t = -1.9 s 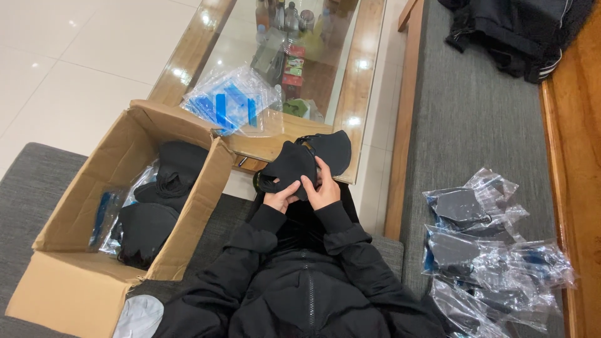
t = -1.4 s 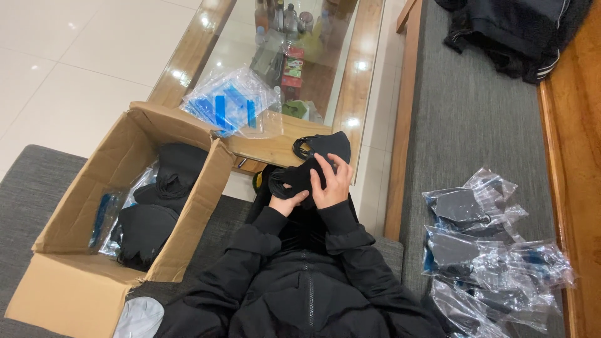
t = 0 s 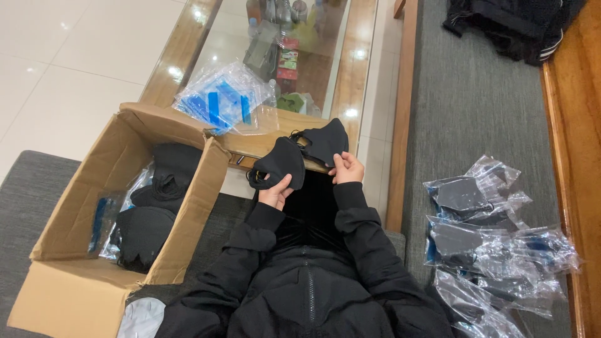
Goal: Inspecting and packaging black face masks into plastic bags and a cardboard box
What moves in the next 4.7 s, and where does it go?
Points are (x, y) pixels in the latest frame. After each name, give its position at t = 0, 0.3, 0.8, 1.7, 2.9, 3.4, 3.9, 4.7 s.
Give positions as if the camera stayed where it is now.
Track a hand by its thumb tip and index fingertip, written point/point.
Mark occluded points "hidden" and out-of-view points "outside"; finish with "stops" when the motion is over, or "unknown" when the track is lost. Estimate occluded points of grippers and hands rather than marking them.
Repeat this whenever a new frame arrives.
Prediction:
stack of black face masks: (281, 165) (284, 166) (288, 171) (293, 170) (292, 183) (286, 178) (282, 172) (283, 169)
left hand: (292, 173)/(278, 163) (293, 179)/(280, 166) (301, 183)/(289, 170) (305, 183)/(296, 173) (312, 194)/(306, 185) (307, 185)/(295, 176) (297, 180)/(284, 170) (295, 180)/(282, 170)
right hand: (336, 155)/(336, 154) (340, 156)/(349, 148) (330, 161)/(334, 152) (308, 178)/(325, 158) (314, 168)/(309, 166) (308, 175)/(310, 169) (308, 172)/(307, 168) (337, 159)/(345, 151)

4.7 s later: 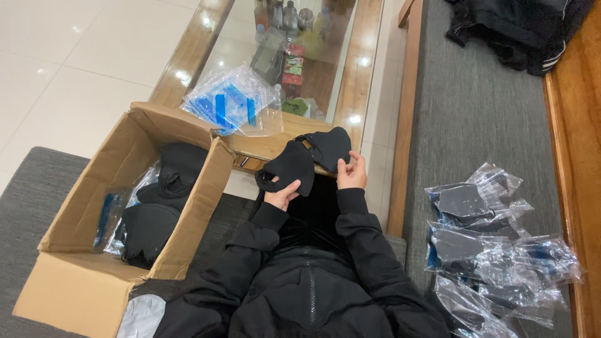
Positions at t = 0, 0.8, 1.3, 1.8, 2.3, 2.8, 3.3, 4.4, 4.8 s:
stack of black face masks: (288, 170) (294, 171) (297, 174) (299, 180) (295, 182) (286, 172) stops
left hand: (300, 181)/(287, 171) (306, 181)/(295, 171) (310, 185)/(301, 178) (316, 190)/(306, 188) (312, 189)/(304, 186) (300, 177)/(289, 171) (301, 180)/(290, 171) (293, 178)/(277, 172) (294, 181)/(285, 170)
right hand: (342, 161)/(350, 154) (318, 166)/(323, 155) (309, 175)/(325, 151) (317, 169)/(320, 154) (314, 170)/(315, 167) (302, 181)/(302, 177) (308, 177)/(309, 174) (341, 162)/(349, 159) (324, 167)/(327, 156)

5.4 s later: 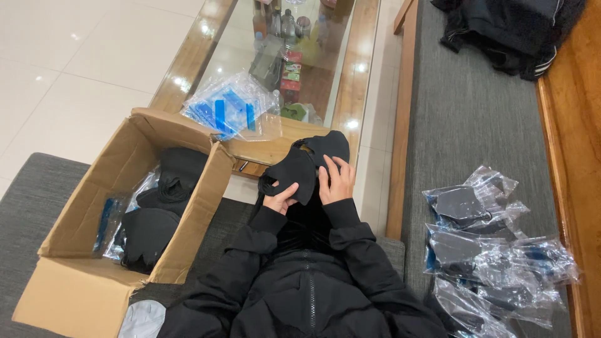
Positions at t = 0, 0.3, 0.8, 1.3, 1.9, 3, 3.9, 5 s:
stack of black face masks: (291, 175) (294, 176) (297, 180) (295, 186) (287, 180) (285, 173) (291, 177) (303, 174)
left hand: (297, 181)/(290, 173) (303, 187)/(295, 181) (310, 192)/(301, 183) (310, 195)/(300, 187) (303, 186)/(294, 178) (293, 182)/(282, 175) (303, 185)/(291, 176) (312, 177)/(306, 172)
right hand: (322, 168)/(324, 155) (306, 177)/(323, 152) (312, 174)/(324, 152) (314, 172)/(314, 164) (305, 180)/(307, 176) (331, 166)/(333, 165) (328, 169)/(337, 157) (331, 158)/(332, 147)

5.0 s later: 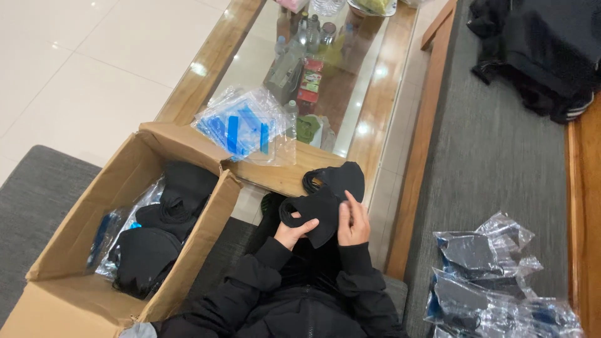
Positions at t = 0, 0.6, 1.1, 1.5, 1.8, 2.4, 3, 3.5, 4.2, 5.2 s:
stack of black face masks: (312, 214) (309, 221) (301, 221) (296, 210) (295, 210) (293, 205) (298, 208) (300, 208) (305, 213) (298, 219)
left hand: (321, 220)/(315, 212) (322, 231)/(316, 221) (318, 228)/(312, 218) (310, 219)/(302, 210) (310, 219)/(300, 206) (297, 217)/(290, 208) (304, 218)/(297, 209) (307, 219)/(298, 211) (312, 219)/(305, 213) (319, 223)/(309, 222)
right hand: (344, 204)/(346, 191) (325, 212)/(330, 198) (318, 217)/(322, 215) (312, 225)/(315, 218) (317, 221)/(318, 215) (348, 199)/(348, 200) (343, 203)/(352, 193) (343, 202)/(350, 192) (348, 204)/(352, 193) (317, 215)/(320, 212)

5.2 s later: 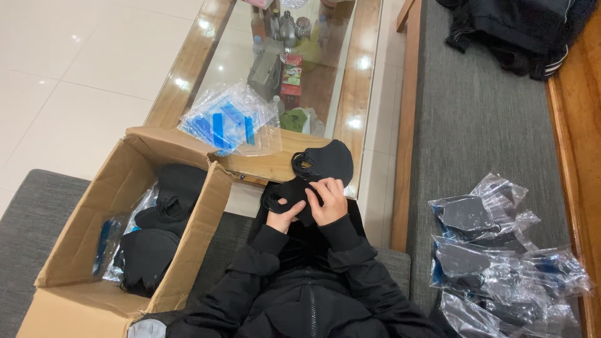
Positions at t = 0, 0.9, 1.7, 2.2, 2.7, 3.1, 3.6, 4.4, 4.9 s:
stack of black face masks: (289, 196) (287, 192) (284, 184) (288, 186) (291, 186) (293, 187) (298, 195) (288, 194) (285, 186)
left hand: (311, 198)/(302, 200) (299, 197)/(288, 186) (292, 195)/(281, 185) (296, 197)/(286, 186) (296, 194)/(288, 185) (301, 197)/(293, 187) (311, 203)/(297, 198) (307, 198)/(297, 193) (296, 194)/(288, 187)
right hand: (306, 189)/(309, 186) (307, 188)/(307, 182) (338, 175)/(348, 171) (335, 178)/(343, 166) (318, 183)/(321, 171) (307, 193)/(317, 171) (315, 185)/(320, 166) (304, 192)/(308, 188) (297, 199)/(300, 193)

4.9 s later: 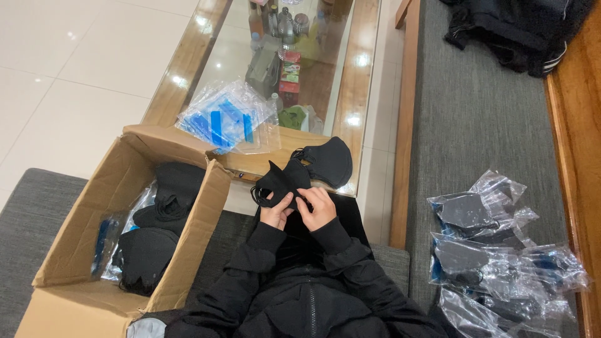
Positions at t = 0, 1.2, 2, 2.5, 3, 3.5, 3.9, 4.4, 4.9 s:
stack of black face masks: (283, 184) (282, 182) (286, 185) (290, 185) (294, 187) (298, 194) (294, 198) (288, 192) (285, 187)
left hand: (294, 192)/(286, 185) (291, 193)/(281, 184) (295, 194)/(284, 185) (297, 193)/(287, 186) (302, 202)/(292, 192) (311, 203)/(301, 198) (310, 204)/(301, 199) (305, 197)/(289, 191) (300, 196)/(283, 188)
right hand: (295, 197)/(298, 190) (338, 173)/(341, 172) (333, 179)/(338, 168) (330, 176)/(332, 168) (307, 191)/(317, 170) (315, 183)/(318, 166) (313, 183)/(314, 182) (302, 192)/(307, 188) (302, 195)/(304, 189)

